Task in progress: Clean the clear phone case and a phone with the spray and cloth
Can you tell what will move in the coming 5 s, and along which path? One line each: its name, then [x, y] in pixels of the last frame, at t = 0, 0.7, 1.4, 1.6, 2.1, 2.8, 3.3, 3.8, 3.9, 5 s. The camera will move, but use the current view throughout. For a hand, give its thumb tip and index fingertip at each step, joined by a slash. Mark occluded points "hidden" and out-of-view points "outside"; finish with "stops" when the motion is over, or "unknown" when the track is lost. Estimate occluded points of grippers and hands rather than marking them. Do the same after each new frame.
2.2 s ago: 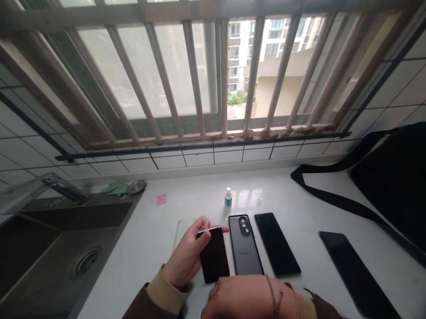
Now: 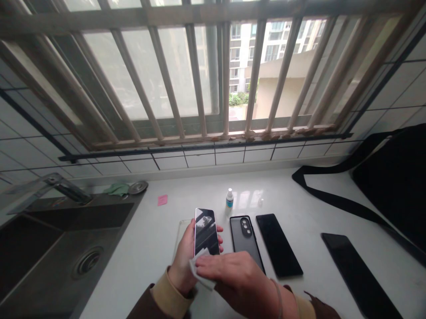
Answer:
pink smartphone: [206, 239] [207, 237] [208, 236] [209, 239] [211, 242] [204, 235] [215, 266] [213, 250] [218, 247] [184, 228]
gray cleaning cloth: [202, 268] [219, 227] [203, 278] [229, 235] [218, 232] [229, 235] [227, 222] [232, 214] [233, 214] [216, 240]
right hand: [210, 276]/[197, 267] [224, 244]/[210, 229] [217, 281]/[199, 284] [237, 226]/[226, 222] [223, 243]/[208, 234] [238, 227]/[227, 224] [234, 221]/[223, 220] [239, 217]/[229, 212] [238, 217]/[230, 210] [219, 234]/[212, 231]

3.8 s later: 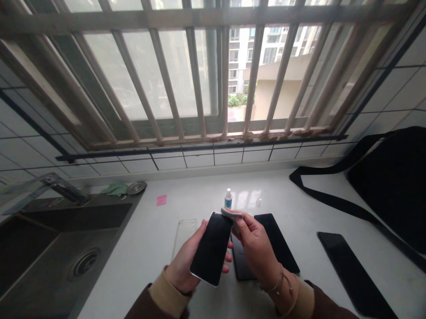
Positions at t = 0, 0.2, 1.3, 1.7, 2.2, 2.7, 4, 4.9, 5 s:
pink smartphone: [212, 249] [217, 246] [184, 227] [177, 225] [216, 249] [217, 259] [199, 233] [208, 236] [208, 239]
gray cleaning cloth: [231, 214] [232, 213] [215, 239] [207, 258] [237, 216] [217, 226] [205, 250] [221, 242] [217, 248]
left hand: [208, 219]/[231, 233] [210, 220]/[232, 231] [173, 225]/[183, 215] [172, 224]/[171, 215] [211, 222]/[228, 227] [218, 227]/[228, 229] [188, 216]/[202, 218] [205, 219]/[209, 216] unknown
right hand: [237, 216]/[228, 212] [237, 216]/[229, 210] [219, 233]/[211, 230] [210, 254]/[202, 255] [239, 217]/[233, 211] [226, 236]/[212, 229] [210, 277]/[202, 277] [222, 230]/[214, 231] [218, 236]/[210, 236]

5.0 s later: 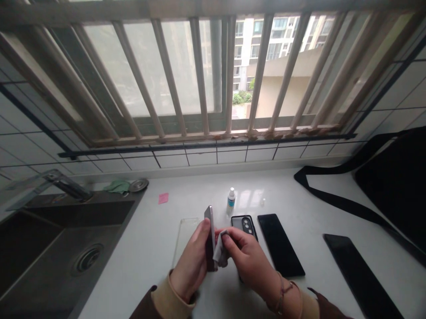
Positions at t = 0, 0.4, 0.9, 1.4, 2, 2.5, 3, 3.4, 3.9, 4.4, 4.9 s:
pink smartphone: [212, 239] [212, 248] [211, 248] [213, 254] [208, 243] [207, 247] [210, 254] [196, 237] [178, 233] [188, 246] [190, 247]
gray cleaning cloth: [221, 249] [236, 223] [210, 248] [238, 222] [200, 266] [235, 228] [223, 223] [205, 254] [212, 262] stops
right hand: [222, 237]/[214, 236] [242, 219]/[234, 213] [219, 263]/[201, 255] [244, 226]/[236, 218] [211, 283]/[195, 285] [244, 229]/[236, 222] [233, 236]/[219, 226] [217, 268]/[200, 266] [226, 266]/[210, 259] [225, 265]/[208, 259] [223, 264]/[208, 258]

